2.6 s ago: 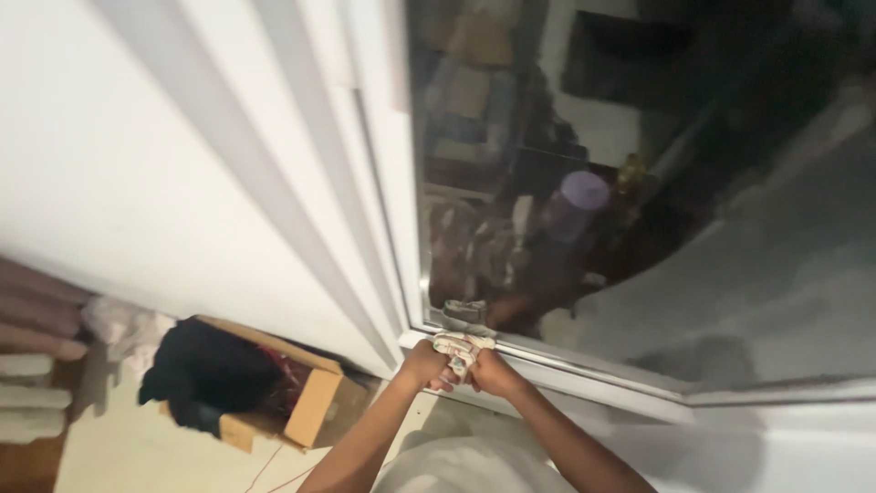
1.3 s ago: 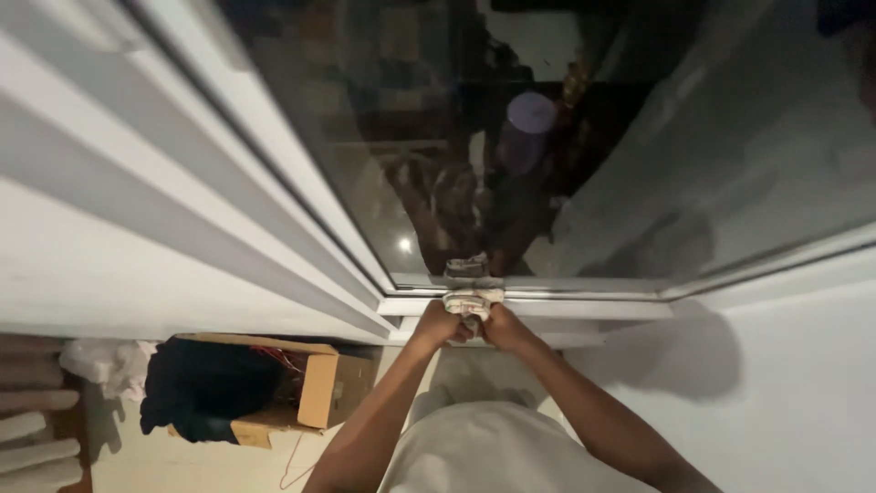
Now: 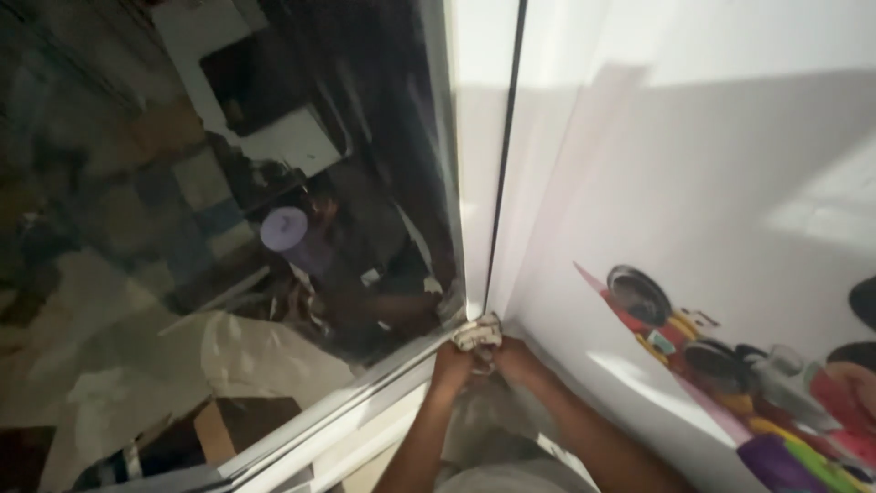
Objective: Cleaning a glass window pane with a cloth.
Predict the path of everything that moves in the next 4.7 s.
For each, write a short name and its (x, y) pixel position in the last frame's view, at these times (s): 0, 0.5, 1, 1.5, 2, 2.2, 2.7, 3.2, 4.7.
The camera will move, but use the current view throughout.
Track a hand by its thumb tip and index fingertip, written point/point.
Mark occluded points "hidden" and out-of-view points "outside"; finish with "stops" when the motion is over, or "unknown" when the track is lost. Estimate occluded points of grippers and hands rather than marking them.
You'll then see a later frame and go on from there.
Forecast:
cream patterned cloth: (479, 333) (486, 331) (504, 300) (537, 228) (617, 100) (637, 75) (551, 248) (508, 306) (506, 310)
left hand: (473, 353)/(479, 345) (480, 347)/(492, 343) (498, 326)/(513, 318) (531, 260)/(561, 305) (596, 197)/(613, 348) (604, 186)/(596, 346) (528, 313)/(550, 315) (502, 336)/(500, 367) (494, 330)/(490, 341)
right hand: (490, 347)/(488, 353) (496, 349)/(489, 349) (523, 319)/(519, 323) (560, 253)/(557, 306) (632, 130)/(598, 255) (667, 140)/(623, 182) (577, 271)/(557, 288) (517, 313)/(515, 331) (520, 316)/(515, 338)

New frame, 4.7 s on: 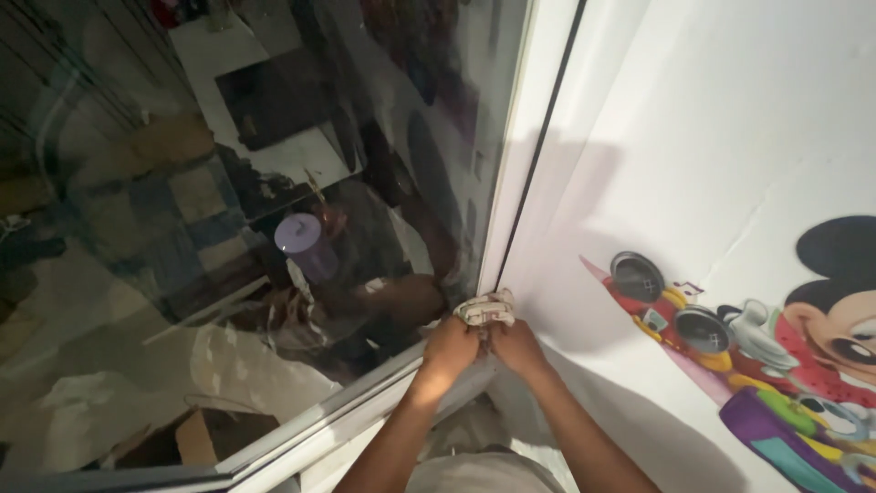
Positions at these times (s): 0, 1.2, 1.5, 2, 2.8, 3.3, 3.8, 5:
cream patterned cloth: (485, 310) (585, 64) (591, 86) (537, 247) (500, 313) (492, 327) (493, 323) hidden
left hand: (475, 324)/(471, 337) (556, 122)/(539, 167) (550, 141)/(539, 194) (523, 269)/(507, 304) (488, 323)/(482, 337) (486, 315)/(481, 323) (486, 319)/(484, 318) (626, 184)/(629, 199)
right hand: (497, 317)/(492, 338) (588, 110)/(571, 183) (594, 111)/(565, 201) (543, 264)/(537, 280) (496, 322)/(499, 320) (492, 340)/(490, 334) (498, 337)/(490, 332) (632, 162)/(614, 141)

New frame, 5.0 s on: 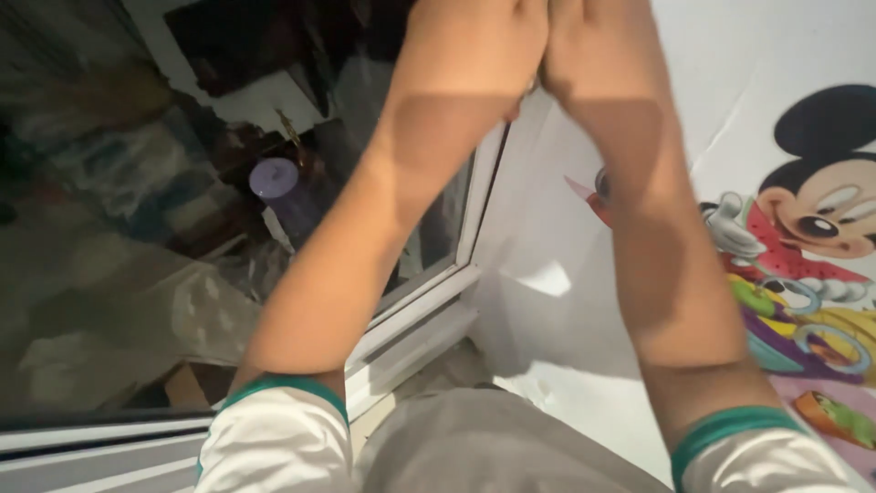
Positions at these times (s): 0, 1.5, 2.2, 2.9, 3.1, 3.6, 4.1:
cream patterned cloth: hidden (475, 235) (471, 257) (471, 245) (476, 220) (494, 66) outside
left hand: outside/(541, 26) (465, 244)/(458, 264) (472, 259)/(469, 271) (461, 252)/(463, 268) (471, 236)/(475, 262) (481, 111)/(500, 166) (411, 177)/(398, 140)
right hand: (547, 9)/outside (472, 242)/(473, 249) (472, 253)/(471, 270) (480, 247)/(476, 259) (484, 236)/(482, 250) (514, 101)/(514, 124) (487, 61)/(526, 8)

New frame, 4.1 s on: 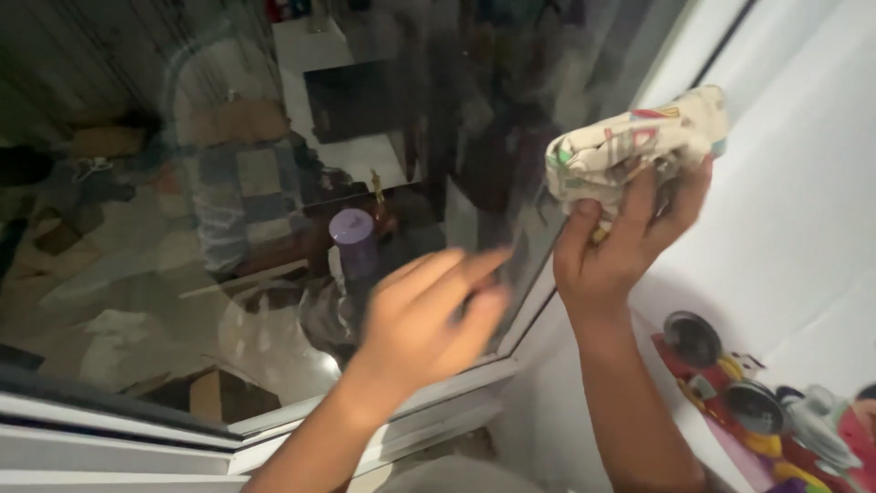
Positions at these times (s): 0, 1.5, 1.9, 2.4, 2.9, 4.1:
cream patterned cloth: (637, 148) (442, 151) (363, 237) (281, 239) (261, 151) (298, 191)
left hand: (494, 291)/(493, 252) (190, 288)/(103, 249) (189, 290)/(109, 251) (166, 295)/(98, 253) (164, 297)/(88, 257) (156, 304)/(70, 269)
right hand: (598, 194)/(656, 166) (420, 179)/(451, 147) (345, 265)/(315, 259) (247, 271)/(222, 270) (242, 215)/(184, 204) (274, 243)/(235, 237)

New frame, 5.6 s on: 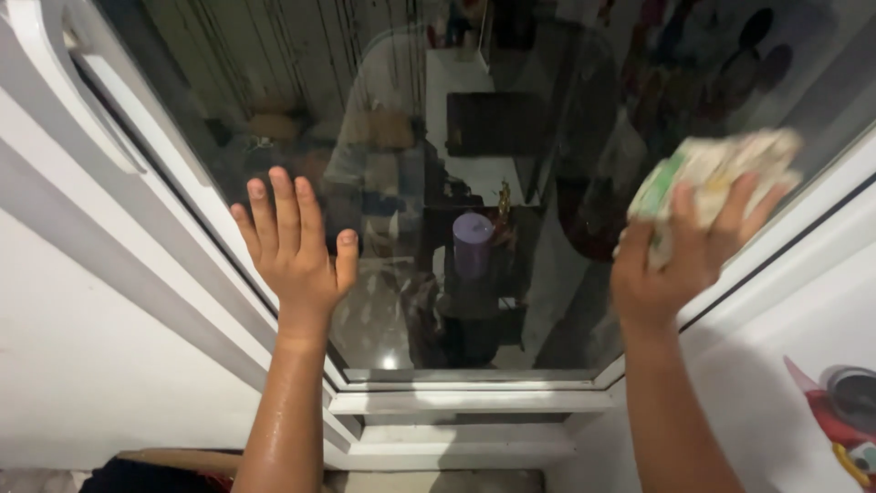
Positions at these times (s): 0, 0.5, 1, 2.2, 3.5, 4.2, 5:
cream patterned cloth: (712, 182) (643, 259) (627, 234) (424, 145) (310, 99) (359, 206) (494, 129)
left hand: (354, 236)/(305, 180) (355, 236)/(312, 181) (356, 226)/(314, 180) (289, 264)/(229, 210) (299, 258)/(267, 214) (322, 263)/(274, 213) (333, 264)/(267, 223)
right hand: (637, 213)/(666, 188) (605, 303)/(602, 257) (583, 249)/(580, 247) (394, 202)/(358, 179) (283, 160)/(252, 128) (333, 217)/(312, 219) (444, 180)/(417, 158)

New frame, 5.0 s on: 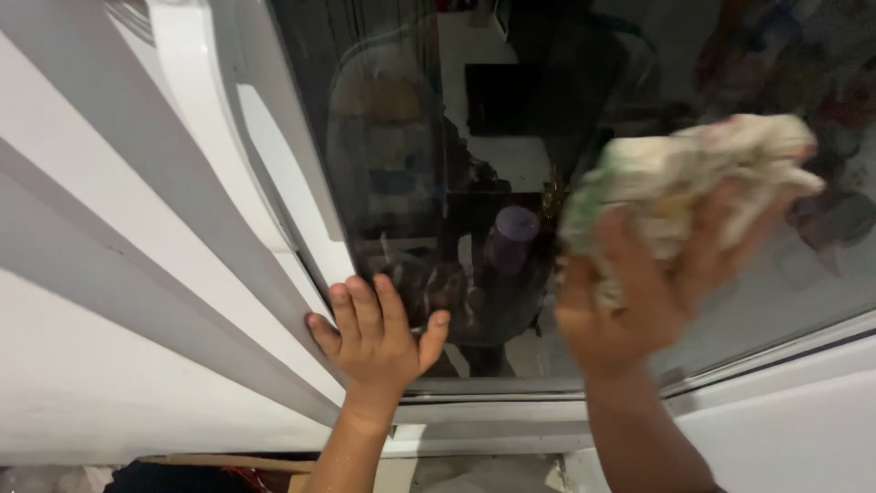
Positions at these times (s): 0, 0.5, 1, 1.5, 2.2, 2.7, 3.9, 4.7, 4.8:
cream patterned cloth: (684, 185) (715, 194) (751, 191) (712, 232) (788, 179) (762, 231) (746, 243) (779, 198) (689, 227)
right hand: (591, 228)/(592, 220) (638, 222)/(632, 218) (681, 234)/(684, 218) (651, 248)/(639, 252) (718, 227)/(715, 208) (701, 259)/(692, 251) (682, 270)/(678, 261) (690, 230)/(691, 222) (620, 246)/(619, 253)

